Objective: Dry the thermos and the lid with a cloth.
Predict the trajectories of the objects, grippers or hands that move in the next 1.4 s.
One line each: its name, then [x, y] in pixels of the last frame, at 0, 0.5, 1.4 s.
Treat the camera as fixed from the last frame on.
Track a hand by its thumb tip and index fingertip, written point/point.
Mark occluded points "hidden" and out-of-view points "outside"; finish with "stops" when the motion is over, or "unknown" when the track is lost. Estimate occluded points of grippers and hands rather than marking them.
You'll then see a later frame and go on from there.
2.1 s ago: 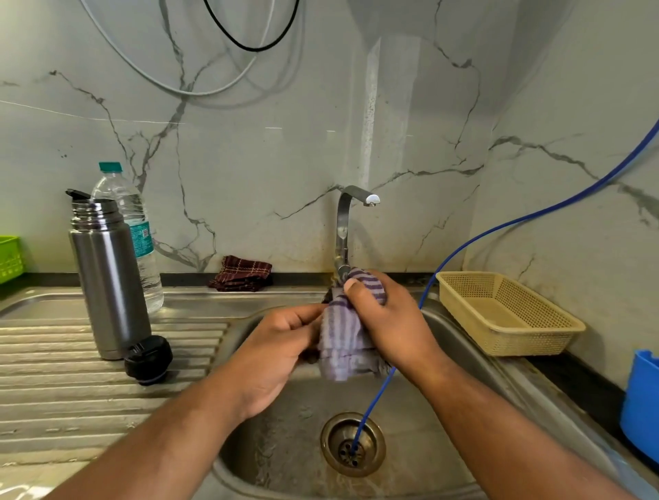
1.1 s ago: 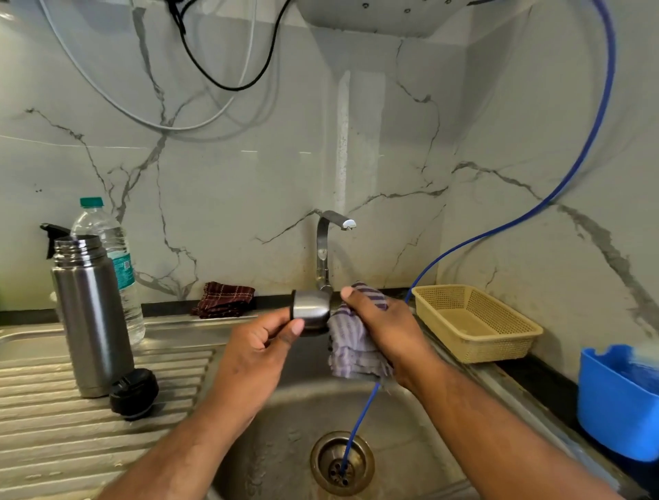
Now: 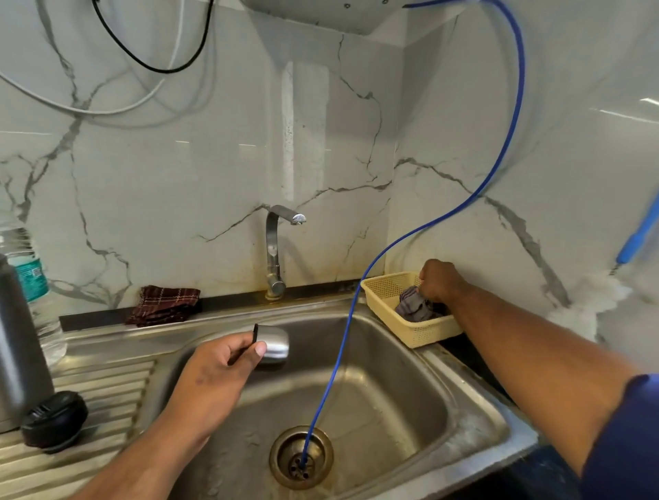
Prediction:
steel thermos cup lid: [271, 343] [262, 342] [113, 358]
left hand: [263, 342]/[275, 344] [248, 331]/[262, 329] [54, 272]/[76, 273]
right hand: [417, 290]/[427, 278] [302, 306]/[302, 303] [105, 380]/[119, 356]

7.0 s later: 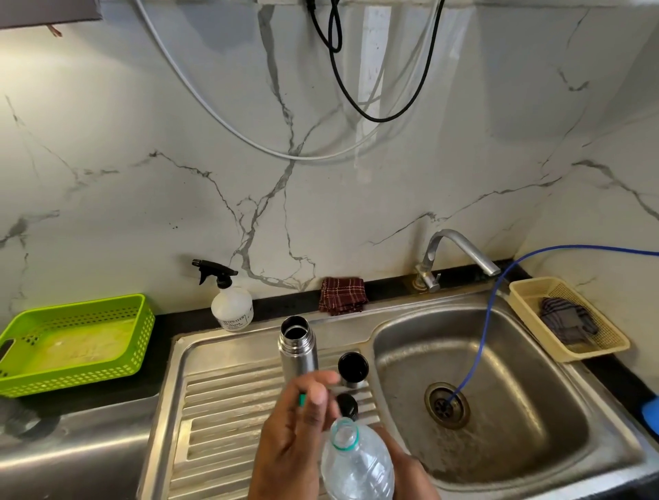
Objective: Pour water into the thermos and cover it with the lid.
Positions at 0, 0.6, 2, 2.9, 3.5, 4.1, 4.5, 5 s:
steel thermos: [299, 356] [299, 356] [302, 371] [363, 472] stops
clear plastic water bottle with teal label: hidden [390, 471] [422, 443] [446, 425] [460, 479] [470, 496] outside outside

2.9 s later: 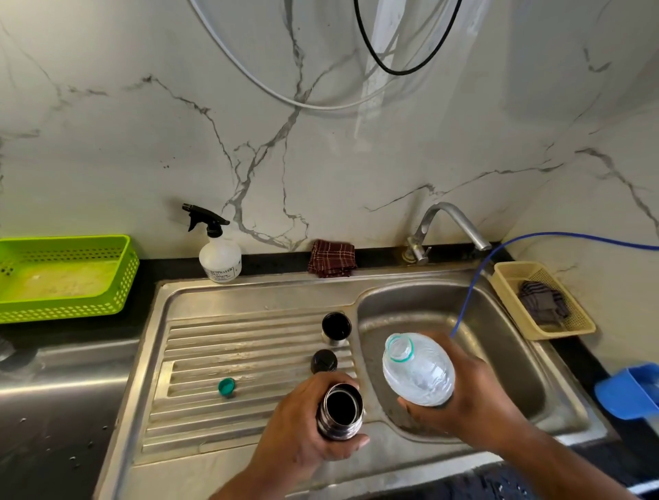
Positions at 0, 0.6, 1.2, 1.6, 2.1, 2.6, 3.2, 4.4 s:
clear plastic water bottle with teal label: [423, 376] [430, 424] [438, 438] [440, 444] [440, 444] stops
right hand: [404, 410]/[409, 346] [426, 459]/[400, 395] [433, 478]/[408, 408] [433, 488]/[405, 410] [431, 494]/[402, 410] [428, 497]/[397, 411] [425, 497]/[398, 415] outside/[398, 415]

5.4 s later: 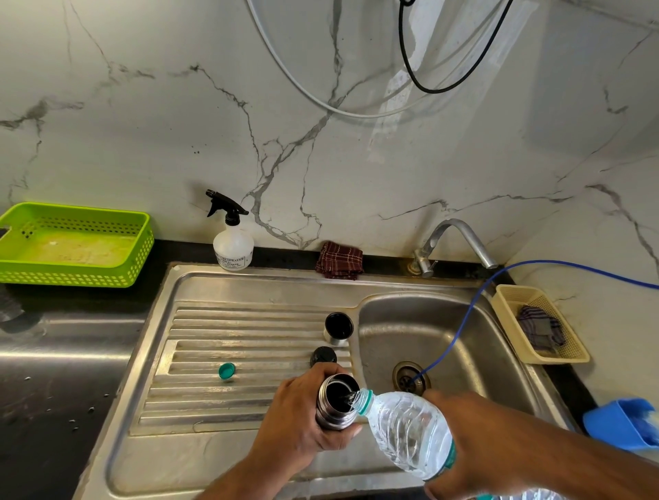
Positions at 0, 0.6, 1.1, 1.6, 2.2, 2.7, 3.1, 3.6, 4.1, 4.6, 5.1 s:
right hand: [423, 496]/[402, 416] [415, 485]/[395, 405] [415, 484]/[395, 405] [417, 484]/[398, 406] [415, 478]/[396, 406] [417, 479]/[397, 409] [414, 474]/[396, 406] [413, 470]/[399, 408] [414, 489]/[402, 416] stops

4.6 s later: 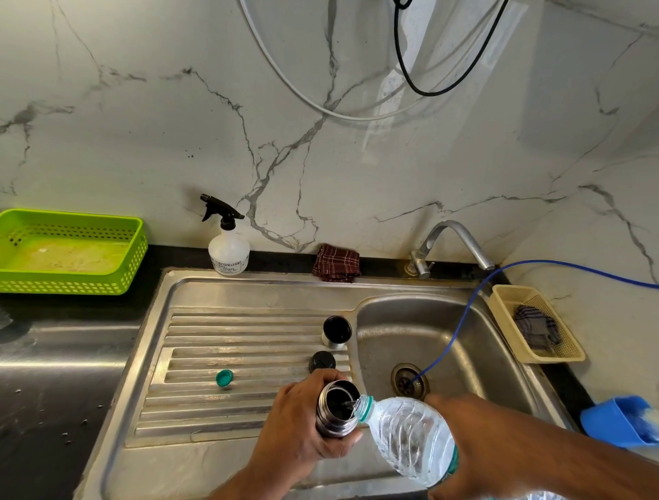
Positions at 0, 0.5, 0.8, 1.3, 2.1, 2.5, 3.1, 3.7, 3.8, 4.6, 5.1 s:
clear plastic water bottle with teal label: [438, 453] [437, 451] [437, 452] [437, 452] [438, 452] [439, 453] [440, 454] [442, 455] [442, 454] [451, 455] [468, 464]
right hand: [421, 494]/[403, 422] [419, 493]/[407, 424] [418, 490]/[407, 424] [417, 492]/[409, 427] [419, 499]/[406, 423] outside/[405, 426] outside/[405, 425] [423, 498]/[402, 422] [424, 499]/[403, 423] outside/[417, 426] [442, 498]/[422, 425]

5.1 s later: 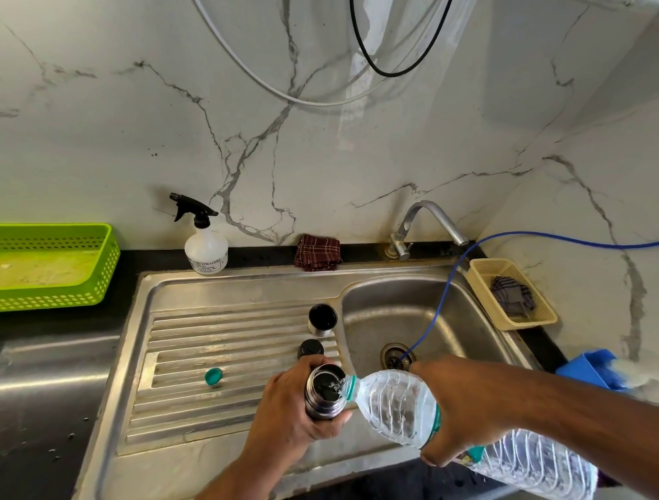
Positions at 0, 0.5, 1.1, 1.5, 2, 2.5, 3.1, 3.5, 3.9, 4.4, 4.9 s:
clear plastic water bottle with teal label: [451, 428] [457, 424] [457, 419] [453, 419] [417, 405] [419, 368] [405, 349] [399, 341] [401, 344] [401, 346] [407, 343]
teal bottle cap: [213, 376] [213, 376] [213, 376] [213, 376] [213, 376] [215, 375] [314, 281] [404, 260] [395, 263] [388, 260] [402, 259]
left hand: [355, 419]/[334, 375] [354, 420]/[336, 373] [354, 421]/[334, 373] [357, 422]/[334, 371] [331, 417]/[311, 356] [215, 384]/[222, 356] [328, 288]/[317, 279] [413, 278]/[400, 249] [407, 279]/[393, 258] [404, 266]/[401, 255] [391, 267]/[412, 248]
right hand: [428, 462]/[407, 397] [431, 455]/[415, 394] [427, 449]/[412, 385] [420, 445]/[405, 377] [396, 434]/[389, 362] [394, 390]/[402, 332] [386, 366]/[393, 315] [377, 353]/[387, 298] [378, 351]/[388, 303] [374, 349]/[388, 302] [380, 348]/[391, 297]

